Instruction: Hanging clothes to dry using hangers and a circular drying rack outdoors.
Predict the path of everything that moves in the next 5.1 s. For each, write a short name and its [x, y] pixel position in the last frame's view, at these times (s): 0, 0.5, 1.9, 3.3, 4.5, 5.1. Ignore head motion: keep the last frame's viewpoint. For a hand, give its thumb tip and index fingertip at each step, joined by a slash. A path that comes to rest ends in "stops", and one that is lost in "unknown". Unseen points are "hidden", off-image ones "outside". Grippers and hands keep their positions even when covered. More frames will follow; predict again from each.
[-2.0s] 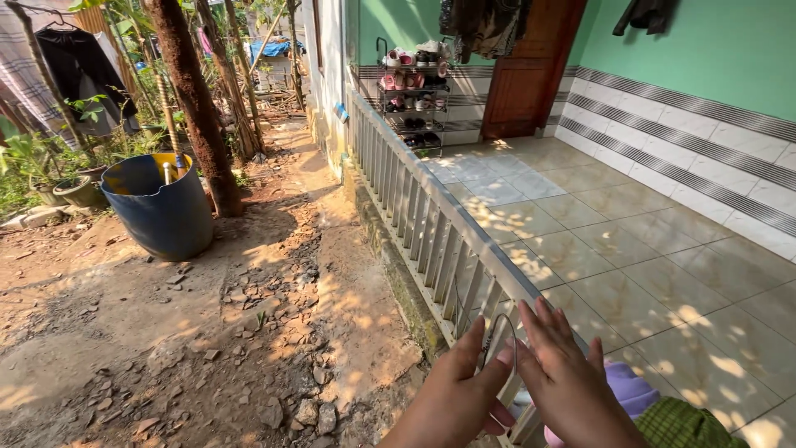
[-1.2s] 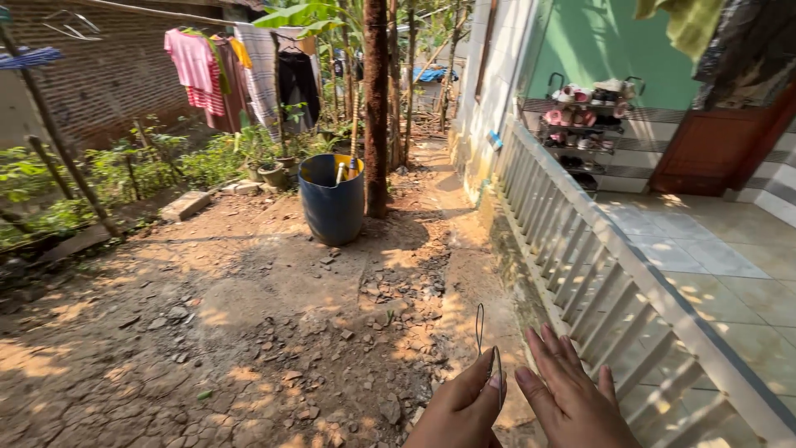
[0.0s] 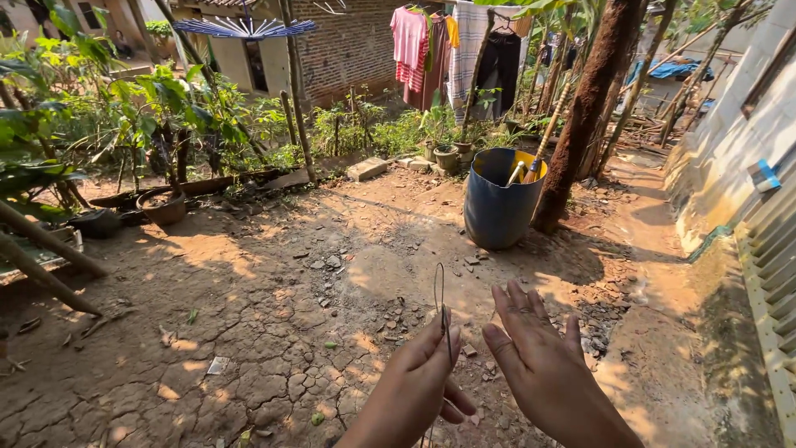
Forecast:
thin wire hanger: [442, 348] [410, 292] [328, 138] [319, 91] [346, 56] [345, 46]
left hand: [457, 335]/[460, 322] [422, 275]/[421, 266] [334, 134]/[338, 139] [329, 87]/[335, 94] [353, 53]/[357, 58] [350, 42]/[354, 45]
right hand: [490, 333]/[498, 286] [446, 280]/[453, 247] [342, 144]/[346, 132] [340, 100]/[345, 91] [370, 77]/[372, 72] [366, 63]/[368, 59]

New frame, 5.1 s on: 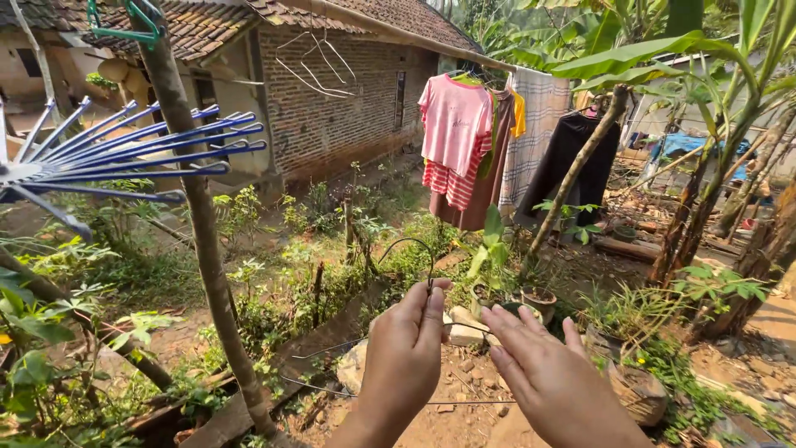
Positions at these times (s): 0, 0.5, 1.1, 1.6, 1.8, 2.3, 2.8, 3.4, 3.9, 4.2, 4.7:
thin wire hanger: [429, 348] [375, 250] [401, 157] [396, 103] [381, 87] [340, 65] [326, 53] [340, 64] hidden hidden hidden
left hand: [439, 292]/[445, 287] [387, 216]/[396, 218] [410, 138]/[398, 130] [417, 112]/[393, 104] [406, 98]/[386, 89] [360, 64]/[347, 55] [354, 65]/[342, 56] [371, 85]/[356, 73] [409, 105]/[391, 88] [428, 123]/[417, 117] [442, 120]/[434, 119]
right hand: [494, 356]/[486, 312] [421, 265]/[414, 236] [448, 186]/[437, 166] [431, 124]/[425, 114] [414, 104]/[410, 94] [371, 75]/[367, 61] [351, 52]/[346, 44] [376, 81]/[372, 77] [425, 108]/[430, 98] [440, 123]/[448, 114] [458, 123]/[466, 116]

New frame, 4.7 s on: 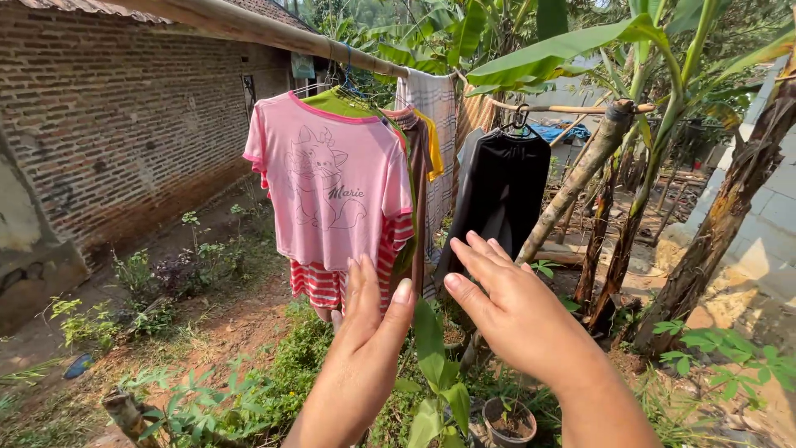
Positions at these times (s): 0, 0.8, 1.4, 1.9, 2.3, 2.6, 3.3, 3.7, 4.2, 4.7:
pink cat-print T-shirt: [328, 180] [328, 180] [296, 136] [316, 124] [359, 168] [425, 220] outside outside hidden hidden
thin wire hanger: [336, 109] [336, 109] [318, 107] [342, 104] [383, 146] [446, 178] outside outside hidden hidden
left hand: [404, 291]/[362, 260] [339, 216]/[317, 207] [359, 180]/[342, 180] [379, 188]/[362, 183] [429, 235]/[415, 222] [495, 286]/[483, 267] outside outside unknown
right hand: [451, 285]/[457, 242] [380, 170]/[386, 151] [370, 138]/[373, 141] [406, 134]/[407, 130] [443, 187]/[445, 183] [512, 248]/[518, 243] outside unknown

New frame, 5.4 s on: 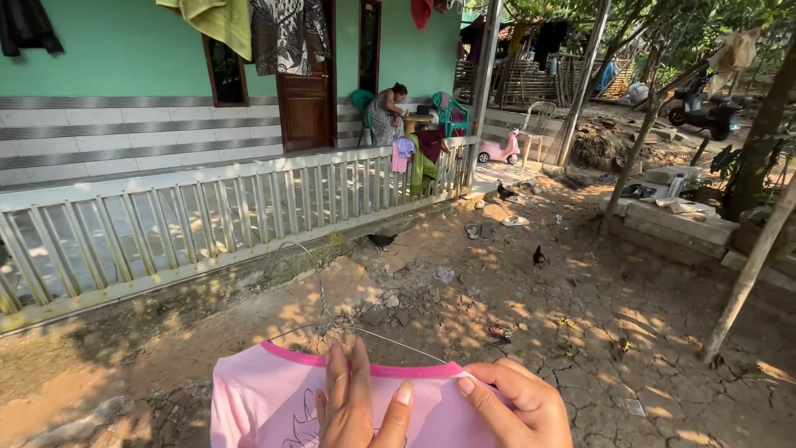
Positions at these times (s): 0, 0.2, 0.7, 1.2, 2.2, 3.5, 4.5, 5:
pink cat-print T-shirt: [361, 411] [385, 368] [439, 312] [443, 280] [470, 234] [487, 187] [458, 167] [456, 160]
thin wire hanger: [338, 339] [377, 300] [429, 257] [435, 237] [453, 192] [450, 158] [428, 143] [437, 129]
left hand: [405, 391]/[354, 337] [431, 340]/[384, 298] [453, 259]/[440, 250] [450, 227]/[443, 228] [466, 176]/[456, 181] [451, 149]/[452, 154] [428, 142]/[430, 145] [436, 124]/[440, 126]
right hand: [466, 388]/[462, 379] [488, 340]/[483, 332] [515, 288]/[511, 285] [503, 260]/[500, 256] [515, 203]/[512, 200] [522, 155]/[519, 154] [478, 139]/[476, 138] [464, 142]/[461, 144]

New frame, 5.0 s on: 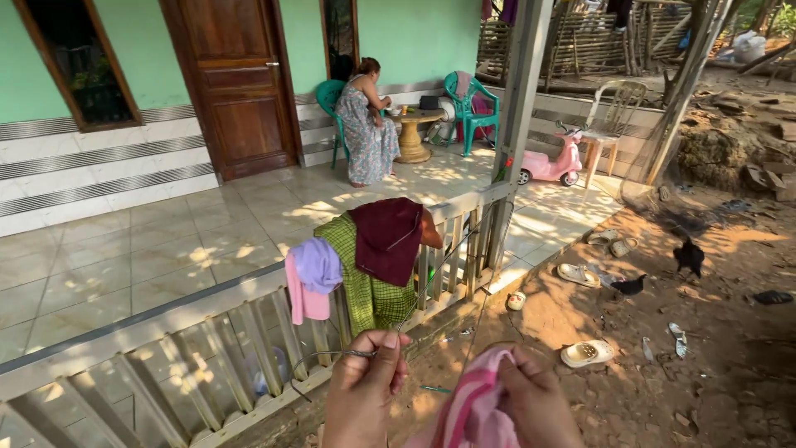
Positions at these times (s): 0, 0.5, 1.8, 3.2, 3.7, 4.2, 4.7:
pink cat-print T-shirt: [475, 408] [477, 334] [407, 172] [446, 171] [446, 171] [446, 171] hidden
thin wire hanger: [392, 367] [428, 288] [377, 179] [405, 187] [405, 201] [399, 214] [458, 224]
left hand: [392, 340]/[407, 344] [433, 270]/[431, 261] [375, 167]/[371, 169] [421, 161]/[406, 164] [402, 188]/[395, 198] [434, 198]/[406, 214] [519, 205]/[495, 233]
right hand: [502, 360]/[493, 365] [512, 285]/[502, 285] [416, 138]/[409, 136] [399, 180]/[395, 179] [410, 177]/[406, 183] [426, 203]/[416, 214] [470, 204]/[459, 214]

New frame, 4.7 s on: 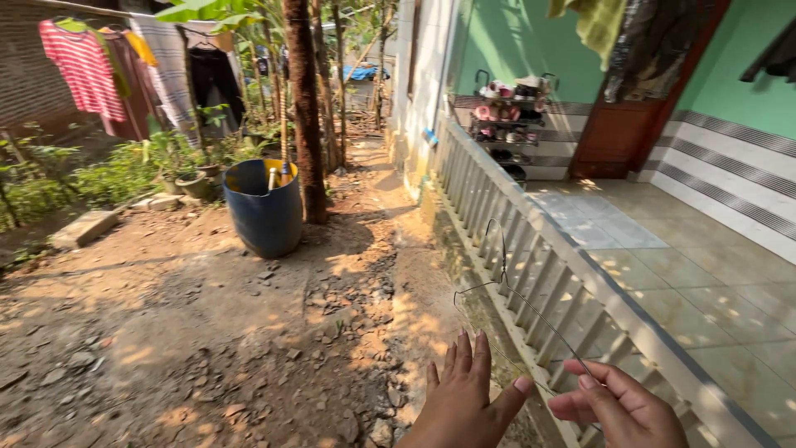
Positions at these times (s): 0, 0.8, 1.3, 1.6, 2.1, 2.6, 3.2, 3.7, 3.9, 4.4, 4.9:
thin wire hanger: [516, 326] [244, 329] [164, 261] [147, 249] [71, 203] [23, 180] outside [19, 138] [14, 123] outside outside
left hand: [524, 381]/[473, 334] [219, 393]/[180, 367] [152, 306]/[108, 311] [141, 279]/[94, 285] [83, 219]/[50, 222] [7, 207]/outside [6, 163]/outside [16, 142]/outside [14, 122]/[0, 131] [5, 127]/outside outside
right hand: [584, 373]/[569, 365] [301, 339]/[294, 334] [233, 272]/[228, 274] [213, 256]/[209, 257] [135, 204]/[133, 207] [81, 174]/[84, 177] [50, 147]/[54, 148] [65, 136]/[70, 138] [58, 121]/[62, 123] [37, 116]/[42, 119] outside

